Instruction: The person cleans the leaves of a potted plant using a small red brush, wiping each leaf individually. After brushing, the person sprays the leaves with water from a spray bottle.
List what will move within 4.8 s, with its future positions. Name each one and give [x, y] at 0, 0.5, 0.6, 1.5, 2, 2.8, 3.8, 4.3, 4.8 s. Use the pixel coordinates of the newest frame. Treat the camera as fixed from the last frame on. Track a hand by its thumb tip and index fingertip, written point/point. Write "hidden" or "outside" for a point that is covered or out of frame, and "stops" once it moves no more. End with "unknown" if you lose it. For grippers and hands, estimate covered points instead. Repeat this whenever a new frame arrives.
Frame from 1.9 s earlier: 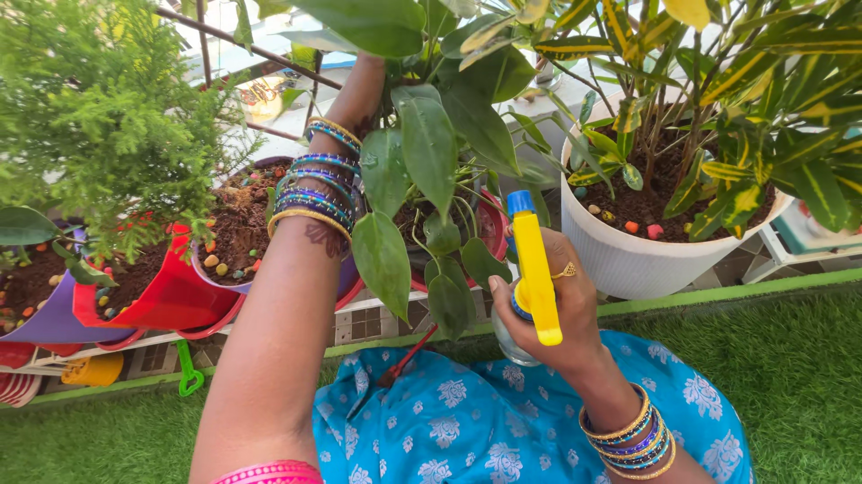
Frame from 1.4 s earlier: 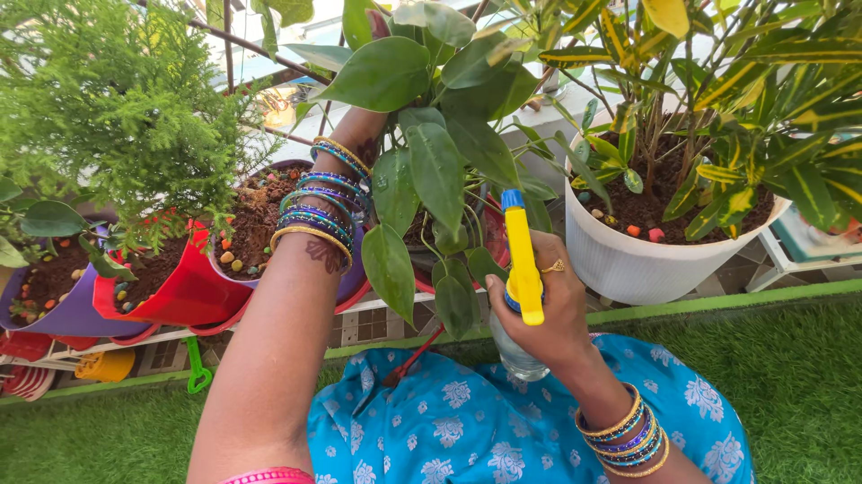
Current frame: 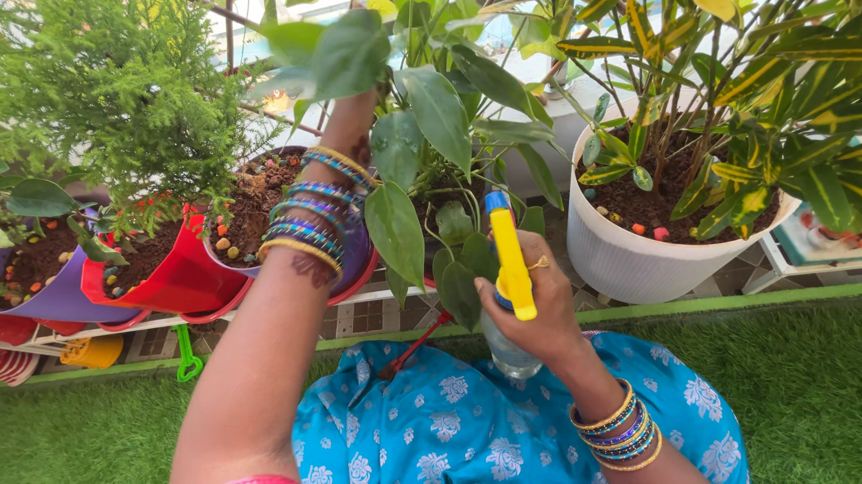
clear spray bottle with yellow and blue trigger: [510, 293] [536, 286] [541, 287] [564, 305] [538, 304] [533, 307] [565, 277] [564, 272] [536, 286]
left hand: [384, 109]/[366, 73] [285, 193]/[311, 182] [294, 222]/[309, 209] [401, 210]/[490, 208] [391, 158]/[437, 137] [439, 149]/[455, 147] [429, 151]/[459, 150] [440, 156]/[473, 156] [427, 149]/[463, 148]
right hand: [481, 282]/[498, 239] [498, 283]/[520, 227] [503, 286]/[522, 224] [518, 305]/[525, 245] [498, 293]/[509, 247] [495, 292]/[504, 252] [534, 249]/[553, 217] [534, 251]/[553, 216] [506, 276]/[514, 235]

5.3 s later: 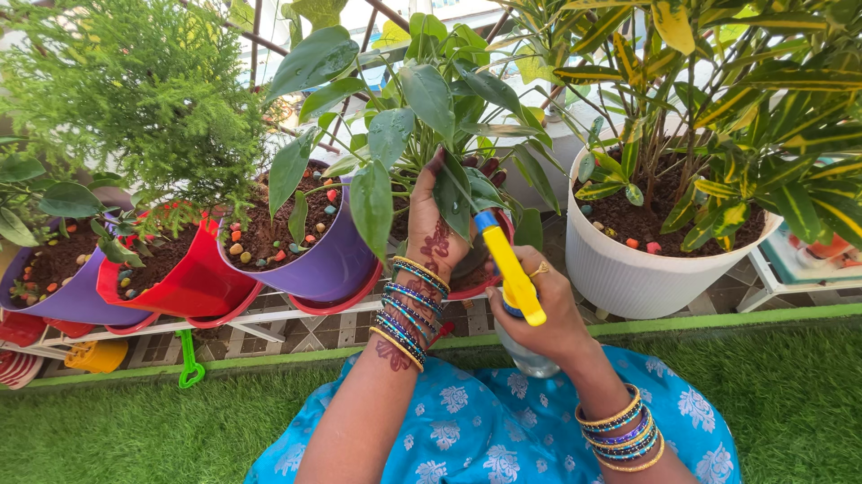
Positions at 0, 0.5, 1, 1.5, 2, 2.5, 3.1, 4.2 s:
clear spray bottle with yellow and blue trigger: [519, 300] [522, 303] [531, 294] [523, 299] [532, 289] [532, 287] [533, 296] [795, 393]
left hand: [436, 154]/[470, 159] [424, 152]/[459, 152] [427, 158]/[460, 156] [425, 154]/[458, 153] [421, 154]/[452, 154] [382, 203]/[417, 203] [345, 264]/[383, 251] [468, 308]/[489, 307]
right hand: [488, 293]/[494, 261] [494, 293]/[499, 262] [501, 277]/[516, 243] [496, 285]/[505, 250] [505, 270]/[521, 237] [501, 275]/[518, 228] [502, 289]/[522, 244] outside

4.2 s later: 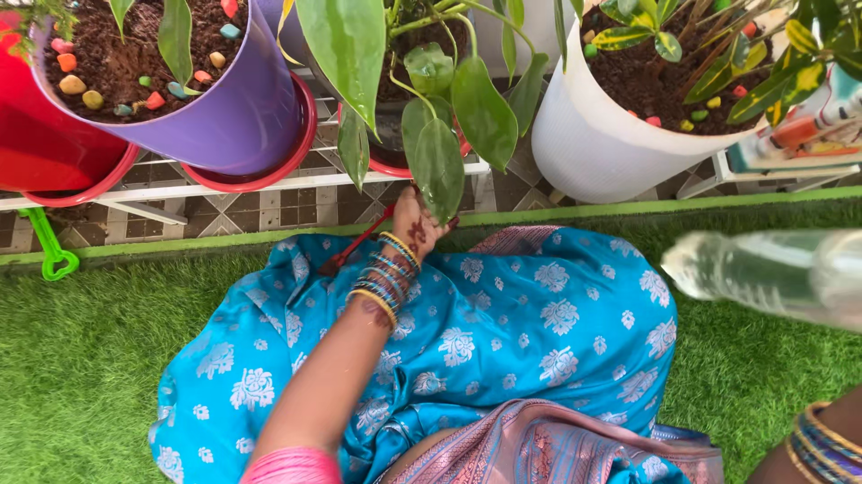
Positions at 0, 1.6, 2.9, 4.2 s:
clear spray bottle with yellow and blue trigger: [781, 273] [726, 299] stops
small red brush-like garden tool: [360, 241] [360, 241] [370, 216] [404, 213]
left hand: [418, 184]/[441, 185] [343, 182]/[346, 181] [312, 187]/[306, 176] [283, 202]/[273, 203]

